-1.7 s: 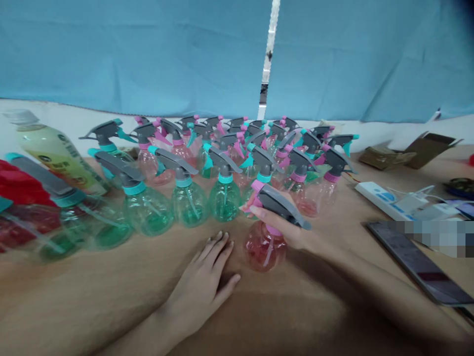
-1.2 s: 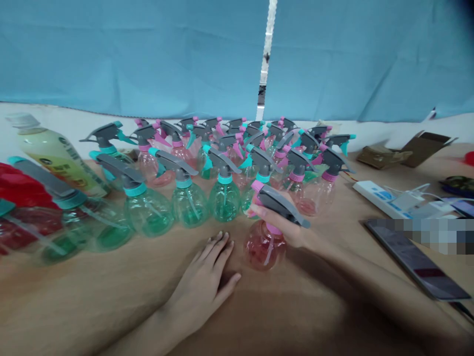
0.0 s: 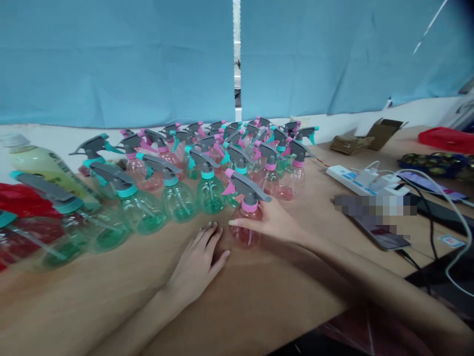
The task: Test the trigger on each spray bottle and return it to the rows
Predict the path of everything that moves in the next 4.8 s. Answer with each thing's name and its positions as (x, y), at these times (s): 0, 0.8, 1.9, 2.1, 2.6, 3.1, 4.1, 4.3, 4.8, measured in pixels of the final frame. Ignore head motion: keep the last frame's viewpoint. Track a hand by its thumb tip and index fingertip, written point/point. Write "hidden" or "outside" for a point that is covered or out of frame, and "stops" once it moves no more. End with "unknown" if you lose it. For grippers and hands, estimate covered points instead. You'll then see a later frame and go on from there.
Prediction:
pink spray bottle: (248, 215) (331, 194) (321, 167) (316, 176) stops
green spray bottle: (31, 235) (31, 235) (31, 235) (31, 235) (31, 235) (31, 235) (55, 281) (62, 293) (204, 241)
left hand: (227, 251)/(223, 231) (304, 232)/(299, 216) (312, 222)/(309, 209) (299, 230)/(296, 214) (216, 262)/(217, 244) (63, 296)/(73, 277) unknown
right hand: (233, 224)/(233, 196) (328, 197)/(331, 190) (317, 169)/(319, 159) (328, 182)/(335, 164) (246, 226)/(243, 218) (109, 284)/(102, 278) (65, 316)/(62, 301) (64, 317)/(74, 263) (166, 234)/(166, 217)

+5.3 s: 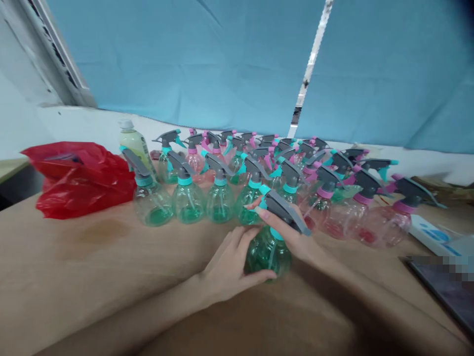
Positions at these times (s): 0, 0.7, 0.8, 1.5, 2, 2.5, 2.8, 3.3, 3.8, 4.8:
green spray bottle: (271, 242) (280, 230) (280, 230) (281, 230) stops
left hand: (276, 277)/(264, 229) (256, 273)/(257, 241) stops
right hand: (259, 211)/(254, 212) (271, 208)/(266, 209) (271, 208)/(266, 209) (275, 207)/(271, 215) (272, 209)/(264, 204) (273, 210)/(264, 203) (271, 211)/(264, 202) (272, 213)/(265, 201) (274, 209)/(274, 216) (274, 211)/(264, 204)

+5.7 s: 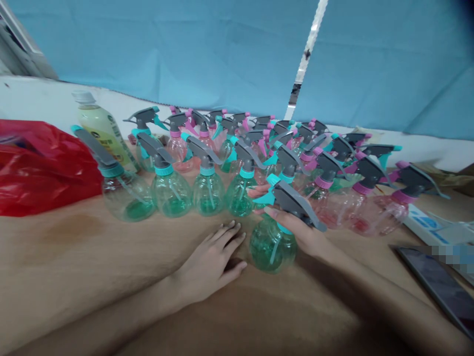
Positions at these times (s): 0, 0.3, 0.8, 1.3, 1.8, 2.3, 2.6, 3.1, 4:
right hand: (266, 211)/(256, 192) (266, 210)/(255, 197) (266, 210)/(256, 192) (266, 210)/(257, 196) (266, 206)/(266, 215) (268, 206)/(267, 215) (266, 208)/(256, 197) stops

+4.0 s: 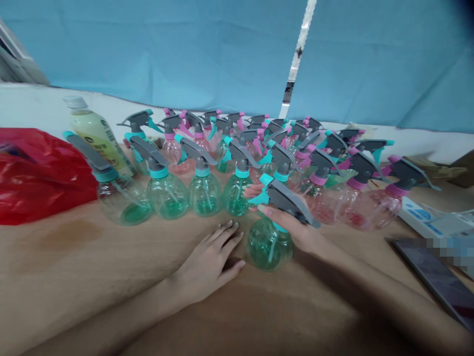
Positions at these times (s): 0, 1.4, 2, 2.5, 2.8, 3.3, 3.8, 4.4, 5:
right hand: (262, 208)/(252, 194) (262, 212)/(262, 219) (260, 216)/(251, 209) (260, 216)/(247, 199) (259, 216)/(248, 196) (259, 218)/(249, 197) (258, 216)/(248, 196) (261, 211)/(256, 212) (262, 210)/(263, 219)

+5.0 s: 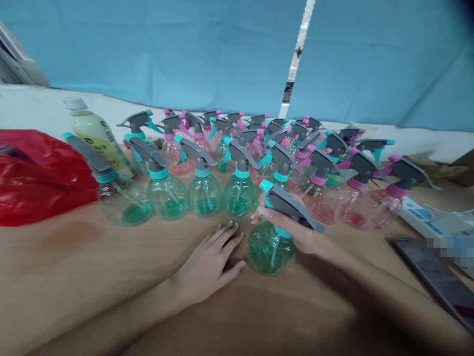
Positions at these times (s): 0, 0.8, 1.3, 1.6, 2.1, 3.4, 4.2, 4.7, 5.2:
green spray bottle: (275, 238) (274, 238) (275, 238) (275, 238) (275, 238) (60, 258) (61, 215) (62, 195) (62, 195)
green spray bottle: (118, 191) (118, 191) (118, 191) (118, 191) (118, 191) (118, 191) (115, 199) (114, 271) (224, 274)
left hand: (243, 263)/(244, 234) (244, 263)/(244, 234) (244, 263)/(244, 235) (243, 263)/(244, 235) (243, 262)/(243, 234) (65, 275)/(48, 245) unknown
right hand: (262, 211)/(263, 220) (260, 217)/(252, 209) (261, 216)/(252, 206) (262, 217)/(250, 203) (261, 217)/(252, 204) outside/(3, 212) (68, 170)/(90, 159) (4, 274)/(60, 236) outside/(201, 236)

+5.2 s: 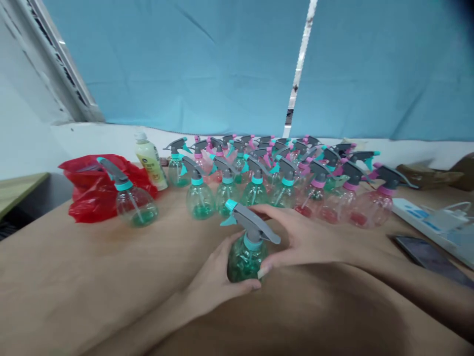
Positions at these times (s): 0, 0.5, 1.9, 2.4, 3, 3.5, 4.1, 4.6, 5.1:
green spray bottle: (249, 251) (284, 239) (287, 227) stops
left hand: (258, 283)/(246, 231) (296, 275)/(284, 226) (261, 247)/(257, 228) stops
right hand: (260, 271)/(240, 210) (274, 219)/(266, 209) (278, 201)/(277, 207) (279, 200)/(274, 203) (278, 204)/(271, 196) (278, 203)/(270, 199) stops

